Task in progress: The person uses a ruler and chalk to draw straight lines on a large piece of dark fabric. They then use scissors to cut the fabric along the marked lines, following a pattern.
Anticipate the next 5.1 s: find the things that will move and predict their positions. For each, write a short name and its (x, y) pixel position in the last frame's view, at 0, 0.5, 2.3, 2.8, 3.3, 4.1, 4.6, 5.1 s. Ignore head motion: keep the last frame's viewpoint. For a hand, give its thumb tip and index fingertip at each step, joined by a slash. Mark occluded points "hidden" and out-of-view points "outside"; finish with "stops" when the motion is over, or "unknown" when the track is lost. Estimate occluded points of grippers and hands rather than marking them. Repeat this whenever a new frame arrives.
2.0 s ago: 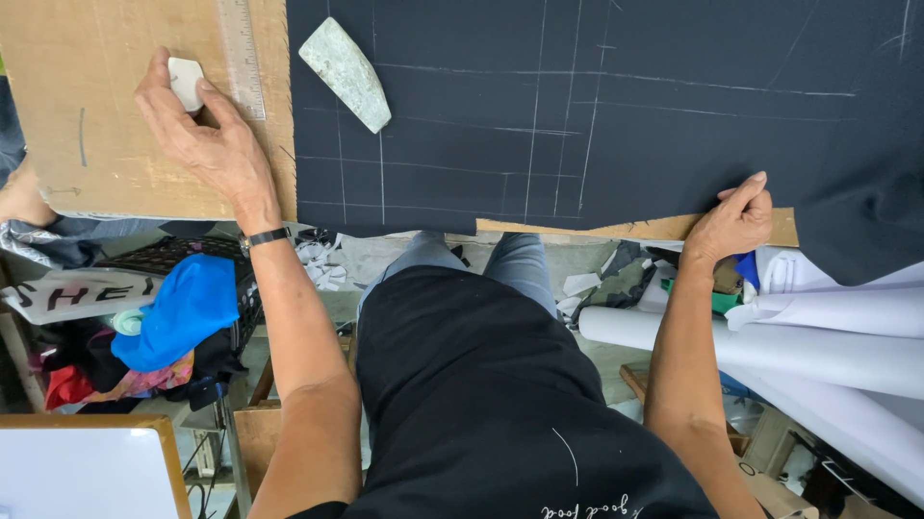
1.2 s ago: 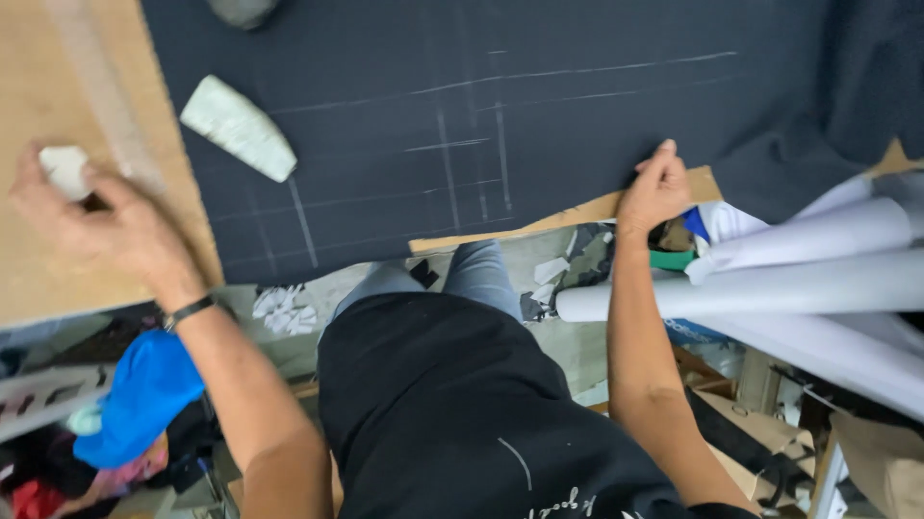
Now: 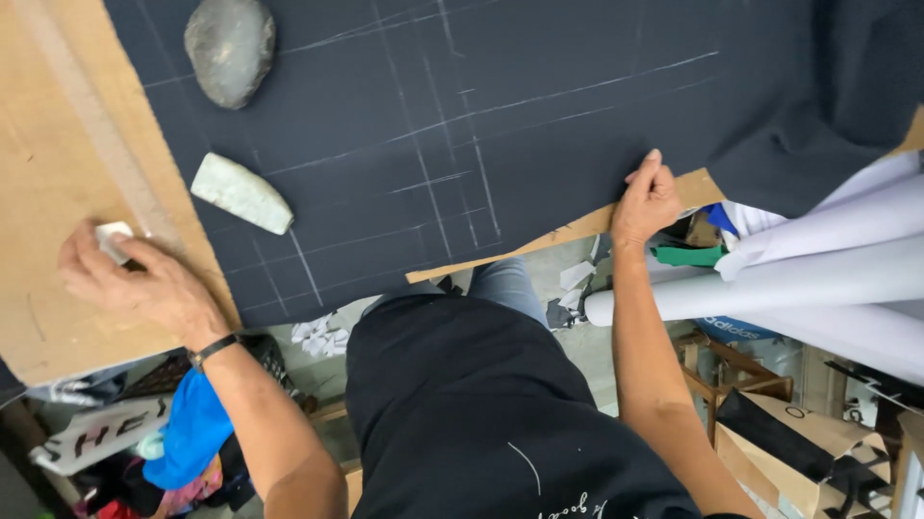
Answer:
metal scissors with black handles: outside outside outside outside outside (921, 122) (857, 164) (677, 137)
white tailor's chalk: (114, 241) (119, 239) hidden hidden hidden hidden (90, 248) (90, 248)
right hand: (659, 155)/(631, 183) (654, 153)/(630, 167) (874, 145)/(855, 146) outside outside unknown

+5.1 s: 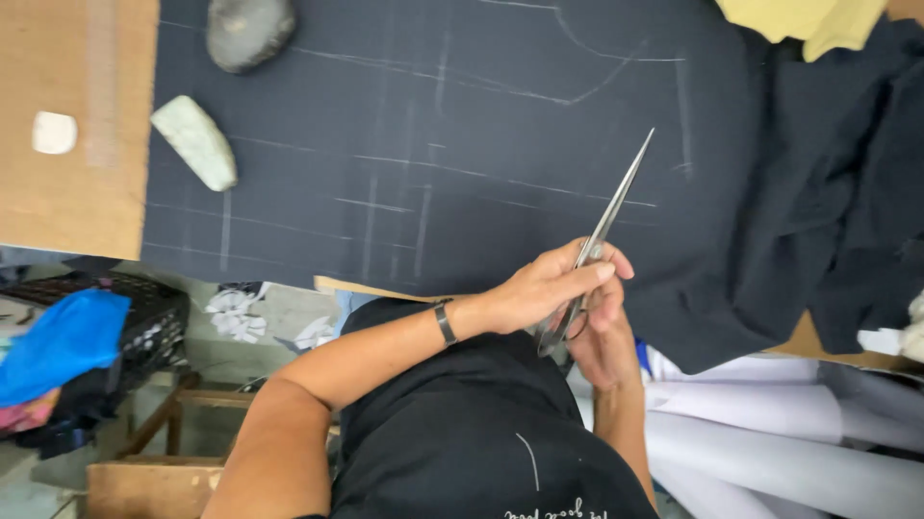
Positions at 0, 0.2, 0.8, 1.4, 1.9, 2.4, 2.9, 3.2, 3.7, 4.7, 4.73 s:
metal scissors with black handles: (591, 252) (536, 245) (453, 335) (406, 354) (407, 347) (408, 345) (409, 346) (410, 341) (408, 337) (411, 315) (413, 316)
left hand: (607, 267)/(626, 266) (547, 255)/(576, 273) (391, 221)/(395, 178) (377, 214)/(382, 169) (377, 214)/(382, 169) (353, 191)/(369, 162) (311, 159)/(322, 134) stops
right hand: (597, 304)/(583, 273) (543, 328)/(533, 304) (440, 380)/(442, 405) (411, 402)/(405, 426) (389, 386)/(418, 412) (394, 387)/(401, 410) (394, 389)/(401, 408) (392, 384)/(406, 407) (389, 378)/(404, 404) (392, 358)/(404, 382) (394, 357)/(404, 381)

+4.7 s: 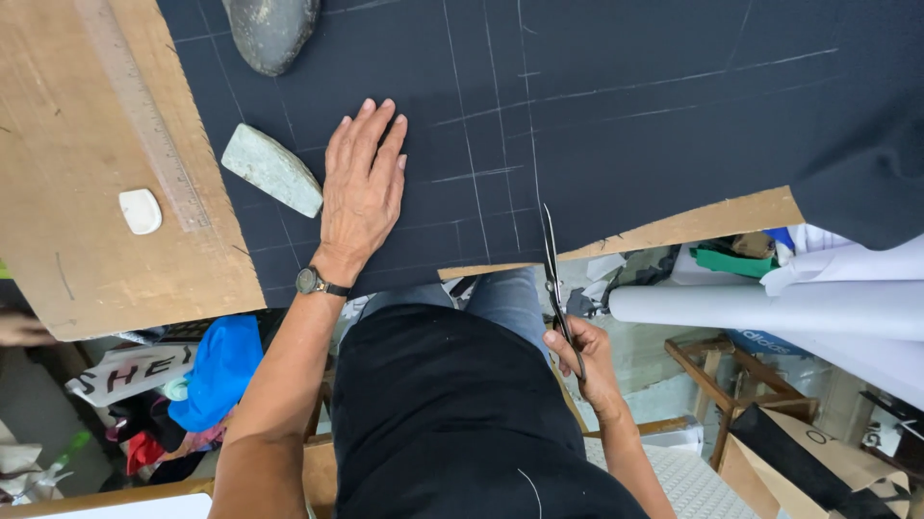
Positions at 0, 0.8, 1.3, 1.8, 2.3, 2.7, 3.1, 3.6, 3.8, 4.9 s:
metal scissors with black handles: (553, 287) (549, 260) (548, 242) (549, 234) stops
right hand: (544, 333)/(560, 352) (537, 304)/(553, 328) (536, 284)/(552, 311) (535, 278)/(554, 303) stops

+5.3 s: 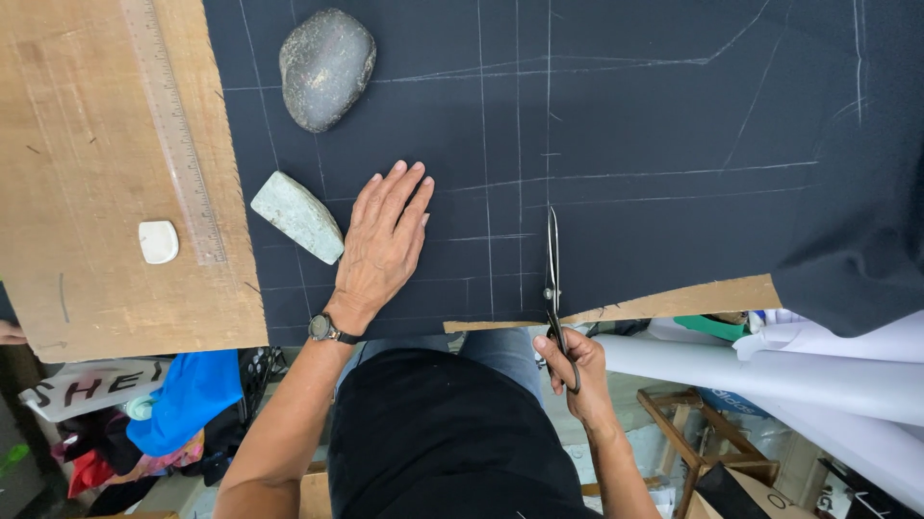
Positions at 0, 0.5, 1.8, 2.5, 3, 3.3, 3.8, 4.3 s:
metal scissors with black handles: (552, 294) (552, 294) (549, 292) (553, 295) (549, 321) (548, 324) (562, 343) (559, 332)
pale green wedge-shaped stone: (297, 216) (297, 216) (297, 216) (297, 216) (308, 212) (310, 209) (94, 6) (107, 10)
left hand: (424, 214)/(435, 180) (424, 214)/(435, 180) (423, 213)/(435, 180) (425, 211)/(433, 177) (356, 230)/(293, 177) (352, 240)/(304, 182) (179, 48)/outside (511, 320)/(499, 280)
right hand: (534, 336)/(547, 359) (532, 336)/(546, 361) (530, 334)/(549, 358) (542, 336)/(560, 361) (539, 364)/(553, 398) (540, 364)/(554, 400) (552, 380)/(571, 405) (557, 367)/(568, 392)

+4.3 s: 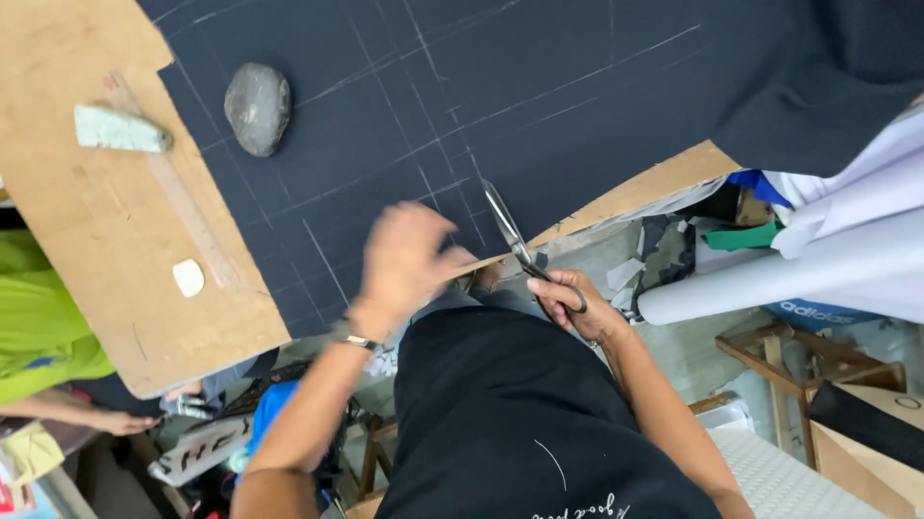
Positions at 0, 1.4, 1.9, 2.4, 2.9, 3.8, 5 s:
metal scissors with black handles: (520, 252) (448, 230) (420, 185) (415, 169) (414, 163) (412, 154) (438, 139)
large dark chalk-marked fabric: (469, 94) (446, 84) (433, 31) (445, 37) (448, 48) stops
left hand: (469, 252)/(452, 225) (370, 105)/(392, 86) (369, 102)/(392, 86) (374, 98)/(397, 89) (375, 103)/(399, 96) stops
right hand: (528, 282)/(547, 302) (441, 256)/(434, 292) (393, 207)/(373, 238) (381, 181)/(355, 212) (378, 174)/(352, 196) (375, 165)/(342, 185) (409, 153)/(373, 167)

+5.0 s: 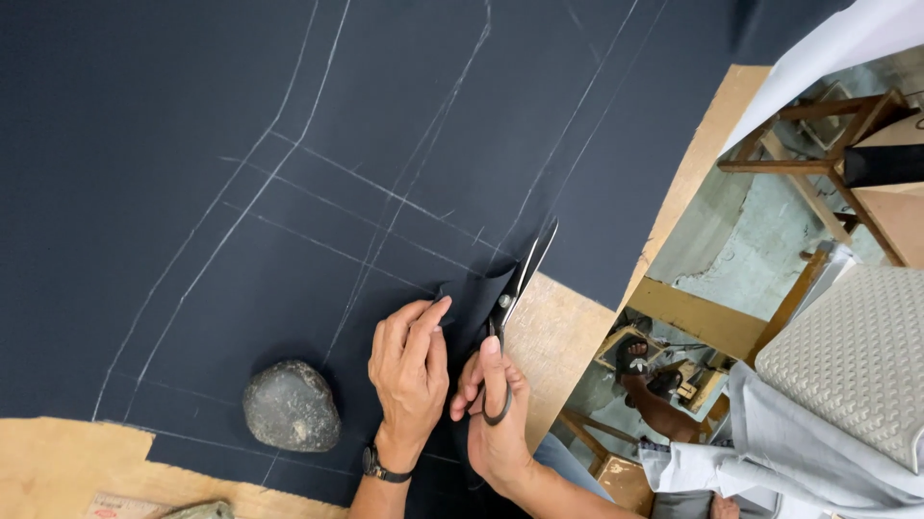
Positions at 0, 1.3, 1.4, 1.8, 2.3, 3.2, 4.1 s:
metal scissors with black handles: (507, 301) (527, 271) (528, 270) (529, 268) (538, 250) (552, 228) (579, 193)
right hand: (492, 341)/(471, 385) (510, 305)/(491, 354) (511, 304)/(494, 355) (514, 301)/(496, 353) (515, 282)/(507, 331) (530, 256)/(521, 308) (560, 217)/(545, 274)

